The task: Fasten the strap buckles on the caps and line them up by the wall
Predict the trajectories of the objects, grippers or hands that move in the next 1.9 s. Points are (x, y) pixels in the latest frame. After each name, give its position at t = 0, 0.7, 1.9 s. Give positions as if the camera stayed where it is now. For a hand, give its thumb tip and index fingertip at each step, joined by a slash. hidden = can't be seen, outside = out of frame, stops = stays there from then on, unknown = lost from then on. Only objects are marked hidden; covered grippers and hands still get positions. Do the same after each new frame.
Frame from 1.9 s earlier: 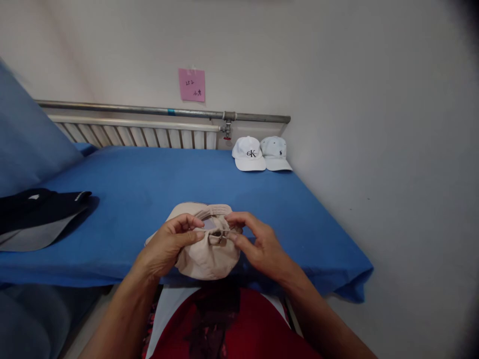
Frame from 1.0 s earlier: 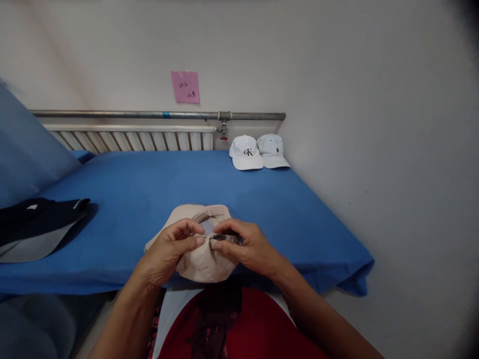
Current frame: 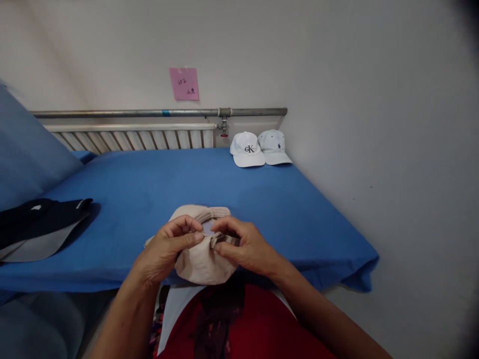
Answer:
left hand: (204, 235)/(198, 230) (210, 236)/(203, 232) (217, 264)/(212, 257)
right hand: (218, 246)/(210, 233) (218, 243)/(218, 245) (223, 252)/(218, 247)

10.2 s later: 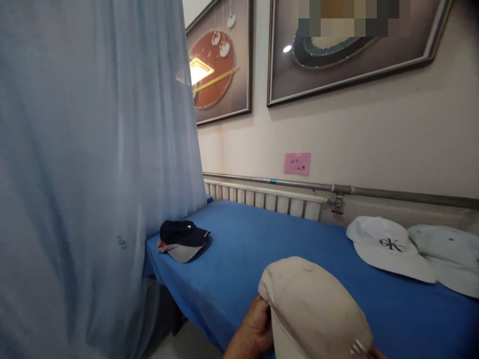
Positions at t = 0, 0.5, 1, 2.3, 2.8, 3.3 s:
beige baseball cap: (314, 314) (321, 330) (288, 252) (325, 230) stops
left hand: (282, 294)/(296, 296) (299, 350)/(302, 338) (276, 265)/(274, 257) (317, 240)/(316, 233) (313, 239)/(308, 235) (321, 250)/(312, 238)

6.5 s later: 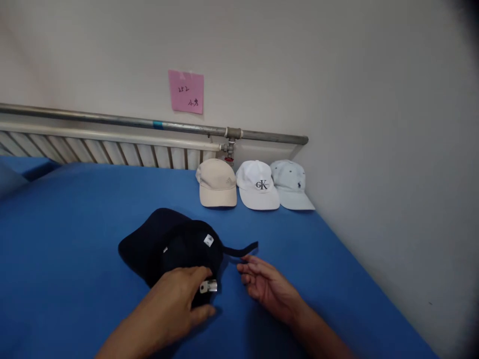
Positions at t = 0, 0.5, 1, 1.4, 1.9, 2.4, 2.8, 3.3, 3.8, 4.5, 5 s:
dark navy baseball cap: (178, 251) (178, 250) (152, 255) (167, 256) (175, 259) (174, 254) (178, 256) (175, 256) (175, 269) (172, 260) (174, 261)
left hand: (212, 311)/(216, 275) (200, 304)/(200, 300) (144, 273)/(158, 263) (168, 266)/(174, 261) (183, 268)/(185, 267) (178, 261)/(182, 257) (171, 257)/(176, 254) (168, 252)/(173, 250) (170, 260)/(174, 257) (160, 260)/(163, 255) (162, 261)/(166, 254)
right hand: (246, 264)/(243, 259) (237, 274)/(222, 262) (170, 298)/(152, 293) (190, 240)/(182, 242) (209, 250)/(204, 254) (215, 270)/(202, 249) (251, 223)/(245, 229) (226, 300)/(212, 304) outside (190, 256)/(190, 257) (186, 259)/(187, 259)

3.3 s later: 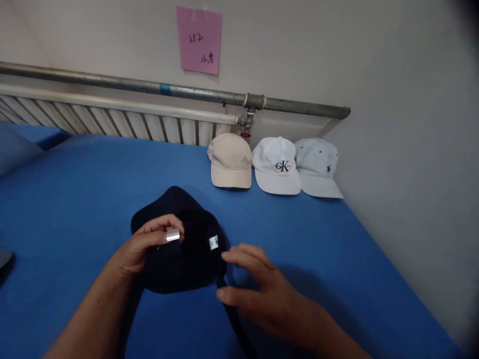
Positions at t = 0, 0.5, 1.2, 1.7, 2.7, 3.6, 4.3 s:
dark navy baseball cap: (181, 242) (185, 255) (181, 251) (181, 251) stops
left hand: (175, 233)/(180, 231) (176, 242)/(182, 238) (166, 241)/(169, 236) (168, 243)/(172, 235) (171, 243)/(178, 236) (178, 251)/(180, 243) (177, 254)/(175, 244)
right hand: (238, 291)/(222, 295) outside (199, 241)/(199, 241) (194, 243)/(195, 242) (193, 244)/(194, 238) (188, 250)/(191, 240) (187, 248)/(192, 242)

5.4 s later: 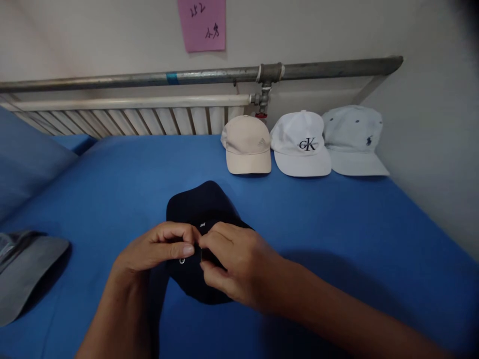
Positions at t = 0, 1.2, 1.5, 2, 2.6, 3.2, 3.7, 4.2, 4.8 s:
left hand: (195, 247)/(184, 258) (189, 249)/(188, 251) (187, 268)/(203, 247) (206, 255)/(214, 251) (203, 221)/(206, 217) (207, 229)/(206, 218) (209, 235)/(207, 222) stops
right hand: (206, 258)/(209, 265) (202, 259)/(196, 254) (207, 247)/(205, 249) (209, 245)/(209, 250) (215, 232)/(215, 239) (217, 239)/(220, 246) (217, 246)/(217, 260) (213, 242)/(214, 256) (215, 242)/(215, 256)

